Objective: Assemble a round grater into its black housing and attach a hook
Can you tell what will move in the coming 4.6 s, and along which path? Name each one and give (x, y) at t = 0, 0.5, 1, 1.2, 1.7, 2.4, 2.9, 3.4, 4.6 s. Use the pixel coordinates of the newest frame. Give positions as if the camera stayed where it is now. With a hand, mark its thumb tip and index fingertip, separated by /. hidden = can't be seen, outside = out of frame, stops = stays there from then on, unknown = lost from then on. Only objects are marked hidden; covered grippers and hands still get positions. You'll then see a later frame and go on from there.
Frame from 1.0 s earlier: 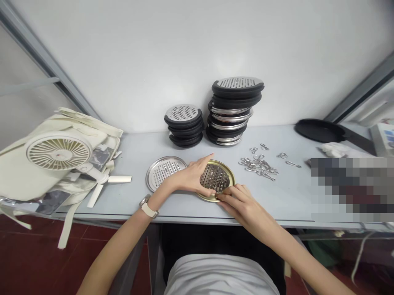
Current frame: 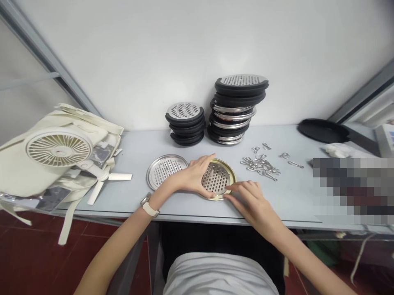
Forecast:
left hand: (217, 199)/(218, 154) (214, 201)/(217, 156) (213, 202)/(218, 159) (214, 201)/(220, 160) (212, 200)/(221, 160) (212, 200)/(217, 159) (209, 198)/(207, 160) (211, 196)/(209, 162) (213, 195)/(217, 157)
right hand: (228, 197)/(226, 189) (222, 195)/(215, 169) (221, 198)/(214, 173) (223, 193)/(218, 182) (223, 191)/(223, 185) (221, 193)/(217, 169) (217, 184)/(210, 157) (211, 161)/(209, 157) (220, 193)/(214, 153)

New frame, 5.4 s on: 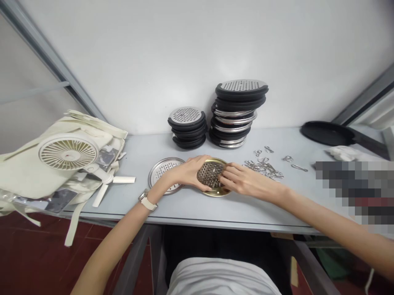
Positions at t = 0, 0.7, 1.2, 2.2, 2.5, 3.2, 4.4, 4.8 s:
right hand: (226, 181)/(222, 185) (221, 185)/(223, 184) (222, 189)/(227, 183) (219, 190)/(227, 187) (218, 190)/(228, 186) (217, 189)/(224, 179) (216, 182)/(221, 176) (216, 181)/(222, 178)

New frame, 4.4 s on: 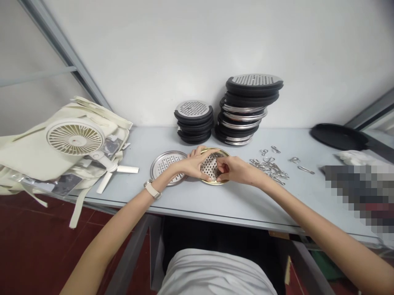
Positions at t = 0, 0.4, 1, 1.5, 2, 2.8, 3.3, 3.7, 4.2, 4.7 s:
gold-rimmed round grater: (214, 166) (214, 166) (215, 164) (222, 165) (220, 164) (216, 168) stops
left hand: (212, 183)/(221, 151) (211, 182)/(222, 152) (211, 179)/(220, 152) (211, 175)/(219, 152) (212, 174)/(219, 151) (214, 184)/(236, 166) (213, 183)/(232, 168) (213, 184)/(232, 170) (215, 185)/(229, 169) (215, 185)/(229, 169)
right hand: (220, 178)/(226, 172) (220, 177)/(226, 174) (221, 174)/(220, 177) (220, 183)/(218, 185) (222, 182)/(217, 184) (228, 187)/(220, 188) stops

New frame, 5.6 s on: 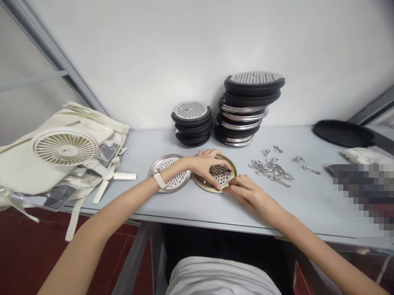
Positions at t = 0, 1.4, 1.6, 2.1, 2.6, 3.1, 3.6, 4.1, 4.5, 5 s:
left hand: (220, 189)/(232, 171) (210, 176)/(220, 152) (199, 178)/(201, 158) (207, 192)/(200, 177) (207, 191)/(200, 179) (205, 187)/(202, 178) (206, 187)/(203, 180) (203, 186)/(201, 183) stops
right hand: (231, 193)/(219, 191) (231, 193)/(223, 193) (228, 183)/(224, 184) (203, 184)/(215, 153) (202, 184)/(217, 152) (202, 183)/(207, 158) (204, 183)/(204, 159) (204, 183)/(204, 159) (203, 184)/(203, 163) (204, 183)/(204, 158)

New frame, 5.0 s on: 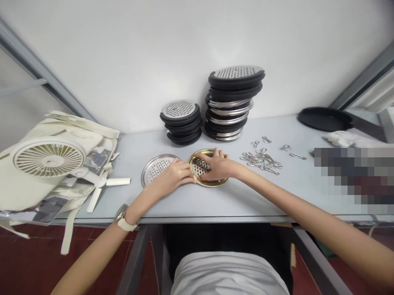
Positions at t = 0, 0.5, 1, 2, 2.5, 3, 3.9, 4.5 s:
left hand: (197, 182)/(195, 180) (197, 182)/(196, 180) (196, 182)/(195, 180) (196, 183)/(195, 178) (217, 185)/(212, 148) (215, 184)/(215, 149) (215, 184)/(210, 144) (215, 184)/(212, 147)
right hand: (198, 180)/(196, 156) (196, 180)/(198, 154) (198, 179)/(197, 154) (216, 157)/(216, 144) (222, 180)/(207, 150) (222, 177)/(209, 147) (221, 180)/(207, 150) (221, 180)/(207, 151)

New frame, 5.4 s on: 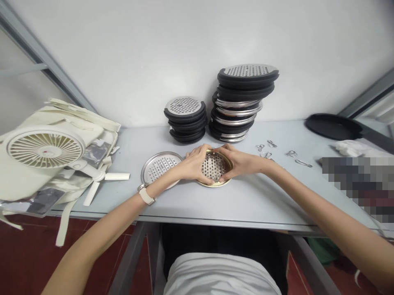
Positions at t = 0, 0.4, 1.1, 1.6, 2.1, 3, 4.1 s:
gold-rimmed round grater: (212, 167) (213, 167) (213, 167) (213, 167) (212, 166) (214, 173) (218, 176)
left hand: (215, 185)/(215, 152) (215, 184)/(214, 148) (216, 183)/(215, 150) (216, 182)/(214, 148) (216, 182)/(210, 144) (194, 144)/(204, 144) (206, 149)/(204, 153)
right hand: (222, 181)/(211, 151) (221, 181)/(209, 152) (220, 180)/(209, 150) (219, 180)/(207, 149) (217, 182)/(210, 153) (223, 197)/(216, 188) (247, 188)/(240, 188)

